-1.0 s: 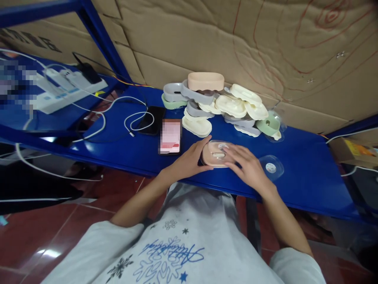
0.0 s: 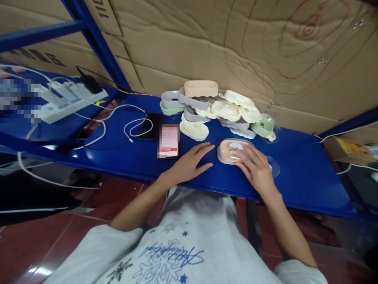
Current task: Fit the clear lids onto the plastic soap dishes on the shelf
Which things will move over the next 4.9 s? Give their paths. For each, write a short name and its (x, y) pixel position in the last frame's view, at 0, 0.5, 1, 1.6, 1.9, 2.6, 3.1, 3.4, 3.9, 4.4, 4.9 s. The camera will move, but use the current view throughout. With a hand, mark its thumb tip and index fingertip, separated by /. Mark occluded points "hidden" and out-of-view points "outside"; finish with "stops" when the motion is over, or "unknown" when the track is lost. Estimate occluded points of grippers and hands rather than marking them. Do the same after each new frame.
pink soap dish: (234, 152) (287, 155) stops
clear lid: (236, 149) (289, 153) stops
clear lid: (272, 166) (272, 166) (254, 162) (252, 160) (252, 160) (252, 160) (252, 160) (252, 160) (252, 160) (232, 159) (212, 158)
cream soap dish base: (195, 130) (202, 138) (208, 146) (216, 156) (215, 157) (218, 163) (215, 166) hidden hidden hidden hidden
grey soap dish: (243, 133) (243, 133) (243, 133) (243, 133) (243, 133) (220, 140) (216, 148) (212, 157) (215, 157) (216, 162) (213, 161)
clear lid: hidden hidden (219, 137) (236, 136) (249, 136) (257, 148) stops
left hand: (211, 165)/(215, 147) (208, 159)/(214, 151) (202, 151)/(205, 144) (210, 167)/(213, 165) (205, 163)/(205, 156) (206, 170)/(206, 164) (206, 170)/(213, 154) (206, 170)/(212, 163) (208, 170)/(214, 164) (208, 170)/(215, 153) (207, 170)/(214, 155)
right hand: (239, 164)/(236, 150) (289, 162)/(294, 155) (255, 167)/(249, 158) (238, 146)/(235, 138) (254, 145)/(251, 135) (225, 152)/(222, 149) (227, 158)/(219, 151) (221, 175)/(210, 167) (232, 174)/(225, 161) (236, 166)/(237, 154) (218, 175)/(211, 160)

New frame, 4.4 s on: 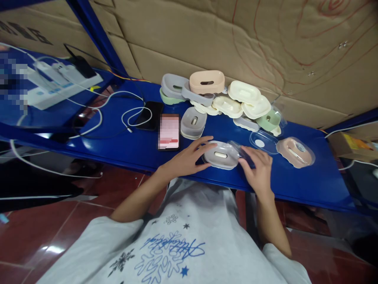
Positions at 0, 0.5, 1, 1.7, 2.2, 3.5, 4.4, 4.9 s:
clear lid: (237, 152) (217, 151) (291, 139) (312, 146) (316, 148) stops
grey soap dish: (221, 155) (217, 154) (290, 142) (311, 148) (315, 150) stops
grey soap dish: (193, 122) (193, 122) (193, 122) (195, 122) (216, 147) (219, 155) (221, 163) (218, 162)
cream soap dish base: (188, 136) (188, 136) (188, 136) (195, 136) (210, 165) hidden hidden hidden
clear lid: (263, 142) (263, 142) (263, 142) (263, 142) (263, 142) (263, 142) (224, 158) (221, 159)
grey soap dish: (197, 96) (197, 96) (197, 96) (197, 96) (197, 96) (194, 123) (196, 119) (196, 119)
left hand: (209, 163)/(218, 146) (208, 163)/(216, 148) (207, 155)/(211, 144) (194, 137)/(195, 126) (206, 158)/(208, 152) (195, 147)/(193, 143) (210, 173)/(220, 157) (210, 174)/(216, 161)
right hand: (238, 159)/(239, 147) (220, 168)/(213, 152) (284, 157)/(303, 140) (313, 147)/(314, 139) (223, 164)/(221, 146) (230, 171)/(224, 158) (248, 151)/(240, 145) (222, 178)/(221, 158)

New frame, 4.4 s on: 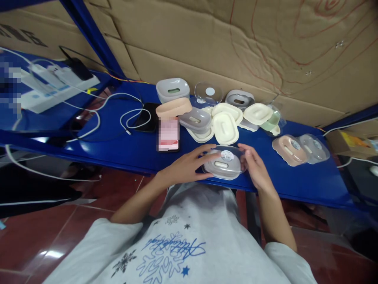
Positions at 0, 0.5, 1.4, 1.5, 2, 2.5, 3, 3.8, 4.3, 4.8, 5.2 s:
grey soap dish: (222, 164) (221, 164) (221, 163) (229, 167) (318, 183) (311, 153) (318, 155) stops
clear lid: (224, 159) (222, 160) (223, 160) (231, 164) (320, 181) (314, 151) (319, 154) stops
grey soap dish: (196, 120) (196, 120) (196, 120) (196, 120) (196, 120) (196, 120) (196, 120) (209, 138) (214, 145) (220, 156) (218, 160)
cream soap dish base: (201, 136) (201, 136) (201, 136) (201, 136) (201, 136) (201, 136) (206, 141) (222, 156) (229, 160) (219, 169) hidden
left hand: (211, 174)/(221, 158) (211, 175)/(217, 162) (211, 174)/(216, 159) (211, 175)/(217, 158) (212, 171)/(215, 163) (211, 169)/(214, 164) (209, 160)/(213, 151) (203, 151)/(207, 144) (209, 158)/(211, 150) (212, 171)/(216, 164) (199, 153)/(202, 146)
right hand: (248, 151)/(240, 145) (222, 179)/(221, 159) (224, 179)/(222, 161) (231, 181)/(232, 164) (307, 189)/(328, 181) (320, 153)/(322, 148) (286, 158)/(293, 148) (230, 170)/(229, 160) (237, 171)/(240, 161) (228, 173)/(224, 161) (226, 175)/(220, 166)

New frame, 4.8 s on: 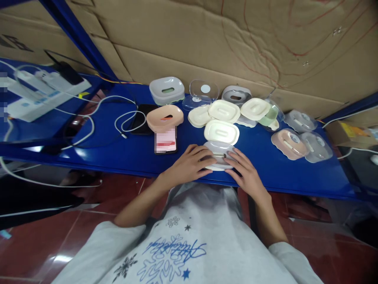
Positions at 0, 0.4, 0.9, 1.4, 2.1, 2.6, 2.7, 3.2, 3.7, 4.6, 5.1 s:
grey soap dish: (219, 155) (217, 159) (217, 158) (254, 152) (232, 174) (219, 165) (217, 166) (219, 165) (220, 162) (273, 152) (273, 152)
clear lid: (196, 102) (196, 102) (196, 102) (196, 102) (201, 101) (217, 160) (216, 161) (219, 162) (221, 159) (275, 149) (275, 149)
pink soap dish: (165, 118) (165, 118) (182, 117) (199, 144) (205, 137) (205, 137) (205, 137) (205, 137) (205, 137) (206, 153) (217, 147)
cream soap dish base: (221, 133) (221, 133) (221, 133) (221, 133) (221, 133) (221, 133) (221, 133) (221, 133) (221, 133) (220, 136) (223, 159)
left hand: (212, 170)/(215, 162) (197, 152)/(200, 145) (178, 129)/(179, 124) (192, 153)/(195, 150) (202, 103)/(203, 96) (205, 173)/(220, 164) (207, 177)/(221, 169) (211, 177)/(220, 161) (213, 174)/(220, 159) (200, 162)/(204, 160) (213, 158)/(215, 154)
right hand: (228, 171)/(223, 160) (226, 173)/(220, 164) (224, 174)/(220, 164) (253, 166)/(253, 157) (238, 189)/(234, 181) (225, 182)/(233, 164) (227, 182)/(239, 164) (226, 180)/(230, 165) (227, 178)/(229, 160) (230, 152)/(224, 142) (227, 163)/(230, 144)

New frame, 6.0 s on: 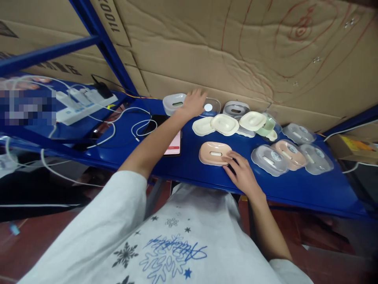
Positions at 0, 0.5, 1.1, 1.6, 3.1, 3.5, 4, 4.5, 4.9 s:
pink soap dish: (215, 154) (219, 154) (214, 157) (213, 156) (238, 141) stops
clear lid: (209, 106) (212, 127) (215, 154) (215, 154) (239, 139) stops
grey soap dish: (174, 103) (174, 103) (174, 103) (174, 103) (174, 103) (179, 104) (210, 141) (210, 155) (209, 157)
cream soap dish base: (225, 124) (225, 124) (225, 124) (225, 124) (209, 135) (214, 173) (211, 159) hidden hidden
cream soap dish base: (203, 126) (203, 126) (203, 126) (203, 126) (204, 154) (200, 134) stops
left hand: (206, 110)/(208, 93) (207, 124)/(209, 125) (207, 170)/(214, 155) (207, 170)/(212, 155) (202, 164)/(202, 162) (176, 115)/(178, 106) (198, 151)/(204, 147) (202, 161)/(205, 157) (184, 117)/(184, 113)
right hand: (225, 167)/(222, 159) (227, 168)/(227, 153) (226, 170)/(220, 157) (227, 169)/(221, 158) (209, 150)/(206, 144) (204, 187)/(202, 180) (224, 166)/(223, 147) (223, 168)/(216, 160) (222, 170)/(217, 159)

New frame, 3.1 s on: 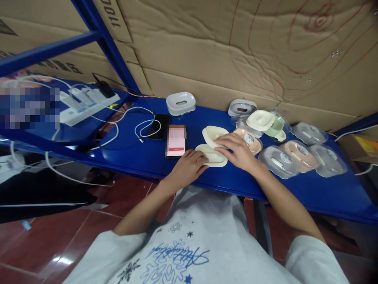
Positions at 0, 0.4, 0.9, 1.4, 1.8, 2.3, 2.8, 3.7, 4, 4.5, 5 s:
grey soap dish: (181, 103) (183, 102) (217, 143) (217, 157) (216, 159) (216, 158) (216, 158) (221, 160) stops
cream soap dish base: (216, 136) (221, 176) (217, 161) hidden hidden hidden hidden hidden hidden hidden hidden
cream soap dish base: (211, 156) (207, 135) (207, 135) (207, 135) (207, 135) (207, 135) (207, 135) (211, 129) (211, 135) (216, 137) (212, 138)
clear lid: hidden hidden hidden hidden hidden (190, 112) (199, 117) (202, 118) (202, 118) (202, 118) (207, 118)
left hand: (208, 166)/(208, 163) (180, 113)/(182, 105) (205, 153)/(211, 149) (208, 163)/(212, 158) (188, 116)/(188, 111) (181, 110)/(182, 104) (196, 126)/(197, 117) (205, 141)/(208, 127) (205, 149)/(209, 133) (211, 149)/(216, 138) (205, 124)/(208, 116)
right hand: (216, 152)/(213, 146) (211, 190)/(209, 183) (231, 169)/(231, 149) (230, 170)/(222, 161) (229, 172)/(224, 160) (229, 172)/(224, 162) (229, 172)/(224, 161) (226, 173)/(229, 164) (227, 172)/(234, 152) stops

